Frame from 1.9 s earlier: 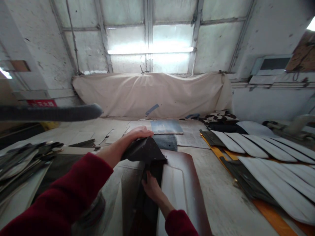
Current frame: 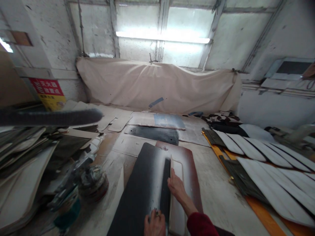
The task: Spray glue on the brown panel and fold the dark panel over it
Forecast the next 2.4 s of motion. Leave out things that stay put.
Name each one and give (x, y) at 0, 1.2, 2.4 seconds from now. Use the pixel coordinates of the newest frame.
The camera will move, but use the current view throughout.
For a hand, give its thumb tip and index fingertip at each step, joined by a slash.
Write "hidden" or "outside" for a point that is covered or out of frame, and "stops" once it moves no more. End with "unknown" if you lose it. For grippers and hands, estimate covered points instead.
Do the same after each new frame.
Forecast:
white panel with olive fabric flap: (177, 193) (171, 194) (169, 194)
large dark sheet: (143, 190) (132, 203) (138, 195)
left hand: (162, 228)/(163, 215) (161, 235)/(159, 220) (122, 214)/(122, 199)
right hand: (171, 178)/(172, 169) (163, 180)/(162, 175) (175, 195)/(169, 180)

